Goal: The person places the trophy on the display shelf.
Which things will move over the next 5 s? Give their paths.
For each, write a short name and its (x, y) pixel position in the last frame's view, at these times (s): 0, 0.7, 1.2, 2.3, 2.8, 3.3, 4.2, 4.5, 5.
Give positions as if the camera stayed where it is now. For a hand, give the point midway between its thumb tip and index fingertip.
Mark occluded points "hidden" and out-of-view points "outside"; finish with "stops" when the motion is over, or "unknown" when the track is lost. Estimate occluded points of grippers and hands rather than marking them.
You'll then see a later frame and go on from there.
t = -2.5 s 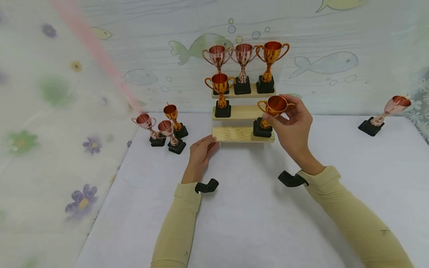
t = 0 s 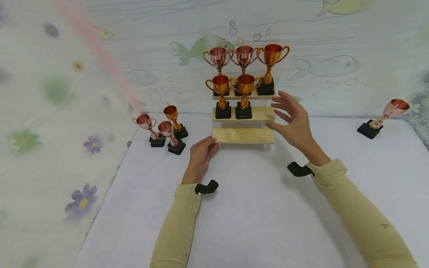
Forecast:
rose-pink trophy with black base: (382, 119) (382, 119) (382, 119) (382, 119) (382, 117) (381, 118) (357, 130) (339, 135) (306, 134)
right hand: (270, 107) (413, 129) outside (399, 112) (392, 103) (392, 102) (363, 119) (345, 124) (313, 123)

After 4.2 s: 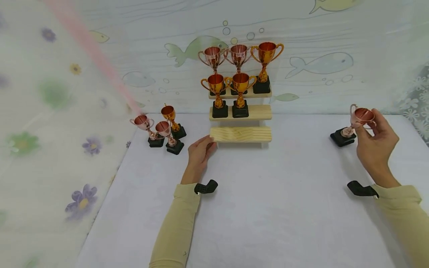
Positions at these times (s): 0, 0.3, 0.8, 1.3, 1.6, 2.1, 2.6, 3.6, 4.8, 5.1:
rose-pink trophy with black base: (353, 127) (334, 132) (301, 131) (285, 113) (278, 103) (266, 94) stops
left hand: (210, 136) (210, 137) (210, 137) (210, 136) (210, 136) (210, 137) (209, 137) (210, 137) (147, 159) (135, 137)
right hand: (360, 115) (341, 121) (309, 120) (290, 101) (282, 91) (268, 81) (268, 80) (271, 99) (267, 138) (268, 137)

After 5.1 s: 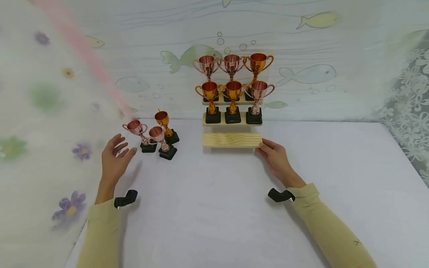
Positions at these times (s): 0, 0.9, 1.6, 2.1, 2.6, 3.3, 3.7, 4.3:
rose-pink trophy with black base: (141, 136) (141, 136) (135, 142) (128, 159) (139, 168) (209, 149) (235, 128) (249, 123)
left hand: (127, 141) (136, 127) (131, 134) (122, 149) (133, 158) (206, 141) (235, 120) (250, 112)

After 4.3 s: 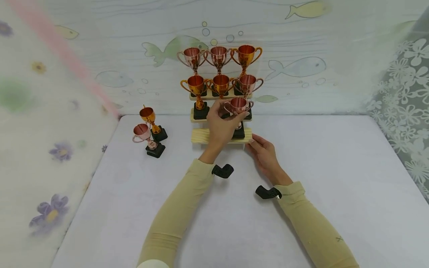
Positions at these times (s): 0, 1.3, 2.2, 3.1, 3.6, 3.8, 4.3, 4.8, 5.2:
rose-pink trophy with black base: (149, 140) (149, 140) (149, 140) (149, 140) (149, 141) (149, 141) (148, 143) (146, 149) (162, 145)
left hand: (239, 108) (245, 110) (166, 164) (139, 139) (143, 133) (143, 132) (140, 133) (135, 140) (151, 136)

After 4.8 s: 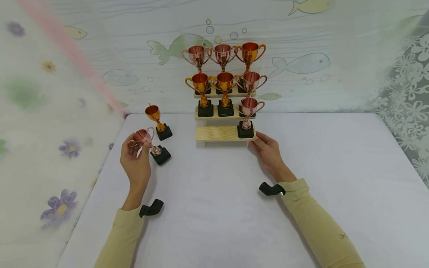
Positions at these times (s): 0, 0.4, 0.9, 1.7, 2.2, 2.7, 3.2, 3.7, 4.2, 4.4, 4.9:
rose-pink trophy with black base: (151, 147) (166, 143) (204, 132) (218, 121) (222, 120) stops
left hand: (140, 137) (156, 133) (197, 124) (214, 111) (219, 109) (221, 108) (210, 119) (180, 149) (154, 147) (148, 139) (143, 122)

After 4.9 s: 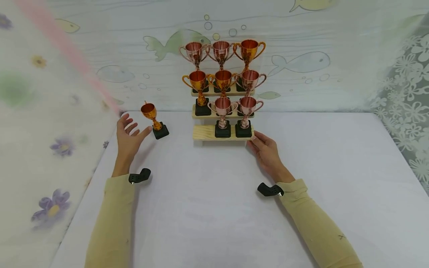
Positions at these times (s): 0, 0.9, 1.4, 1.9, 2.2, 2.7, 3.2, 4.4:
gold trophy with black base: (155, 121) (157, 121) (157, 123) (164, 132) (168, 136) (184, 136) (202, 133) (200, 119)
left hand: (139, 120) (154, 111) (153, 115) (159, 126) (163, 131) (181, 131) (198, 126) (197, 109)

